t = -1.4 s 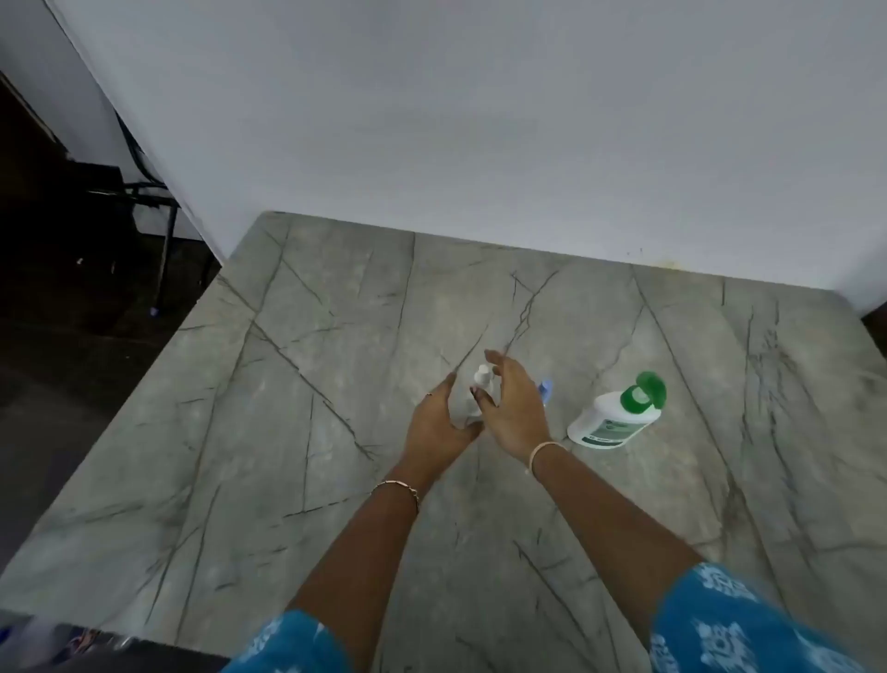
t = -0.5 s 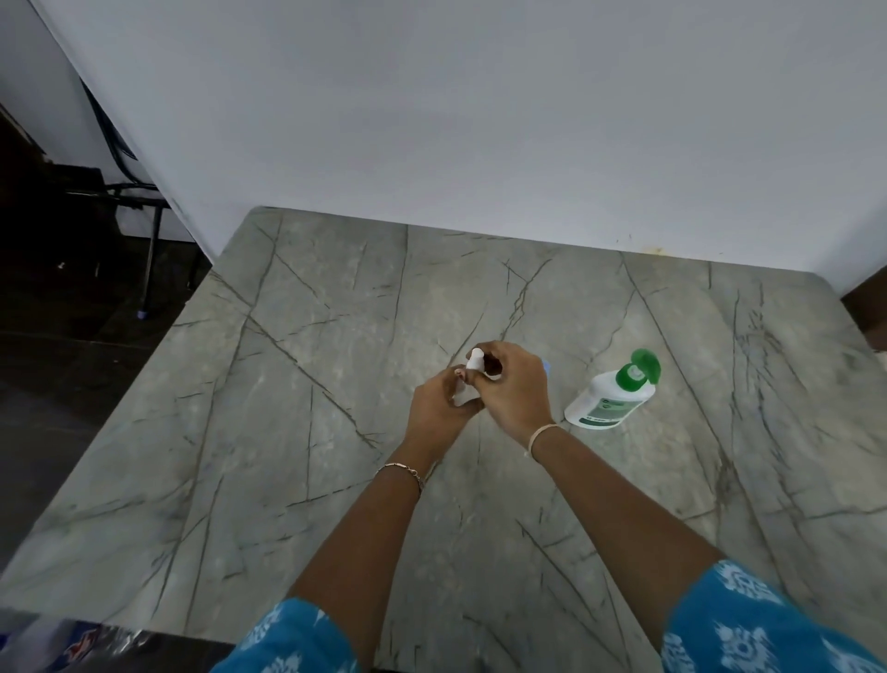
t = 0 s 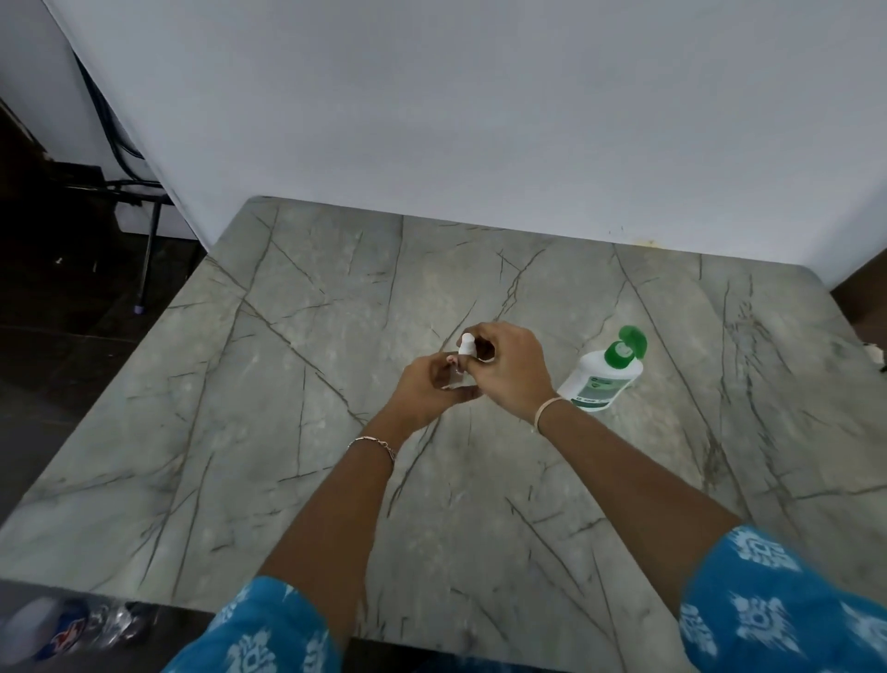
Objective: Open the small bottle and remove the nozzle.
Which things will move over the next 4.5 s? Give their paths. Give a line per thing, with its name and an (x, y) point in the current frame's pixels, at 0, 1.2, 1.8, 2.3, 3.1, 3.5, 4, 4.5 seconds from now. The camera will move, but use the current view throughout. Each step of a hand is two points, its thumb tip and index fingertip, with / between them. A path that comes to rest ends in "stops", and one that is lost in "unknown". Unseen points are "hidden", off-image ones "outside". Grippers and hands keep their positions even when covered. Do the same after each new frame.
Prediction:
small clear plastic bottle: (457, 373) (460, 392) (462, 396) (464, 403) (472, 417) stops
white spray nozzle with tube: (467, 344) (467, 362) (469, 380) (469, 377) (477, 410) (491, 414) (511, 419) (547, 424)
left hand: (481, 392)/(476, 369) (471, 404)/(468, 386) (481, 405)/(463, 377) (482, 406)/(469, 389) (495, 421)/(475, 403) (493, 424)/(476, 414) (496, 427)/(475, 400) (495, 430)/(471, 394)
right hand: (459, 349)/(463, 345) (437, 363)/(457, 360) (471, 376)/(453, 368) (451, 385)/(462, 359) (476, 407)/(469, 384) (461, 400)/(478, 378) (505, 389)/(518, 374) (530, 405)/(544, 402)

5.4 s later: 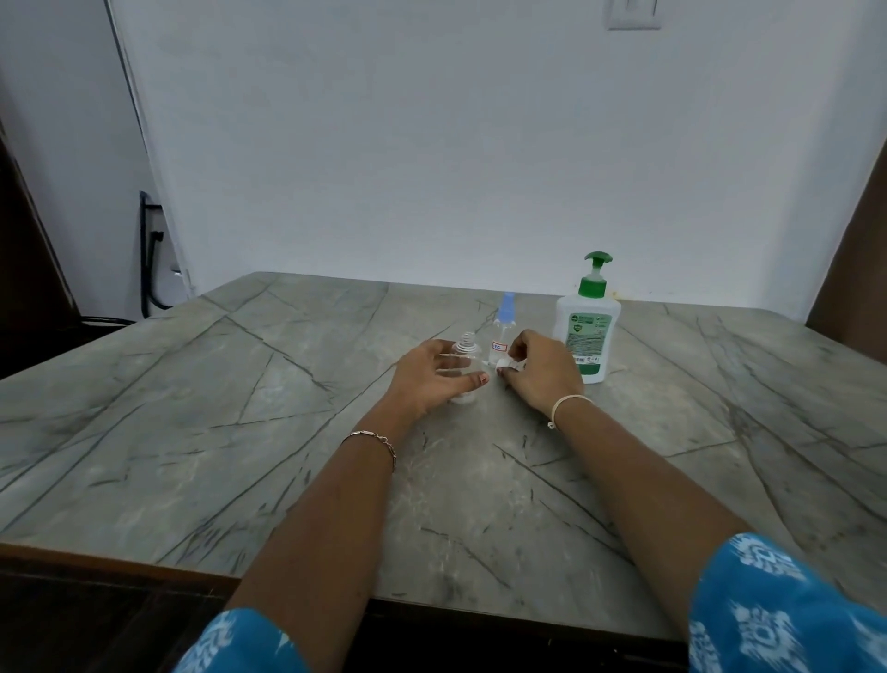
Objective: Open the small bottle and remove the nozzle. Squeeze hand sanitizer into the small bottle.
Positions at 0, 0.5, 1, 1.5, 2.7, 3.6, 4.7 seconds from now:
small clear plastic bottle: (466, 370) (468, 369) (493, 371) stops
white and green sanitizer pump bottle: (585, 334) (585, 334) (581, 333) (584, 339) (601, 387) (593, 394) (581, 394)
left hand: (485, 379)/(462, 352) (486, 382)/(463, 345) (508, 387)/(486, 349) (510, 387)/(491, 351) (509, 372)/(490, 336) (508, 373)/(491, 343) (508, 365)/(493, 344)
right hand: (502, 365)/(512, 353) (576, 302)/(609, 283) (569, 321)/(598, 282) (570, 325)/(580, 299) (546, 383)/(504, 291) (537, 389)/(505, 314) (518, 384)/(498, 319)

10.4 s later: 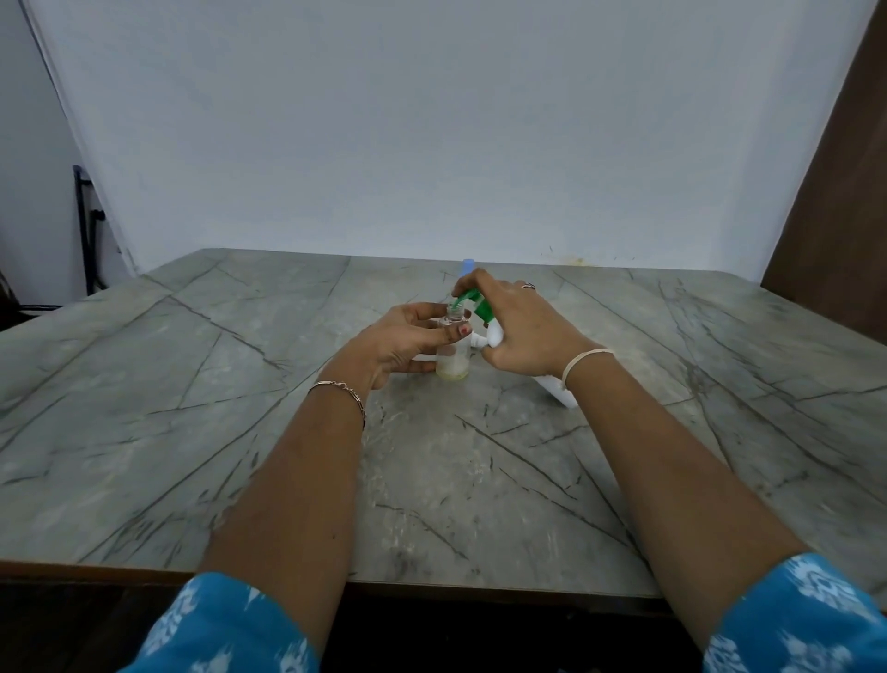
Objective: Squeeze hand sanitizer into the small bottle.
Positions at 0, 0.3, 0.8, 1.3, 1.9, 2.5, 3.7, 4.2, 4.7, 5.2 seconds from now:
right hand: (476, 342)/(457, 293) (482, 341)/(457, 287) (484, 342)/(457, 286) (483, 345)/(459, 287) (486, 347)/(457, 285) (486, 345)/(461, 290) (485, 341)/(463, 291) (484, 343)/(461, 289) (491, 342)/(458, 275) (485, 342)/(461, 285)

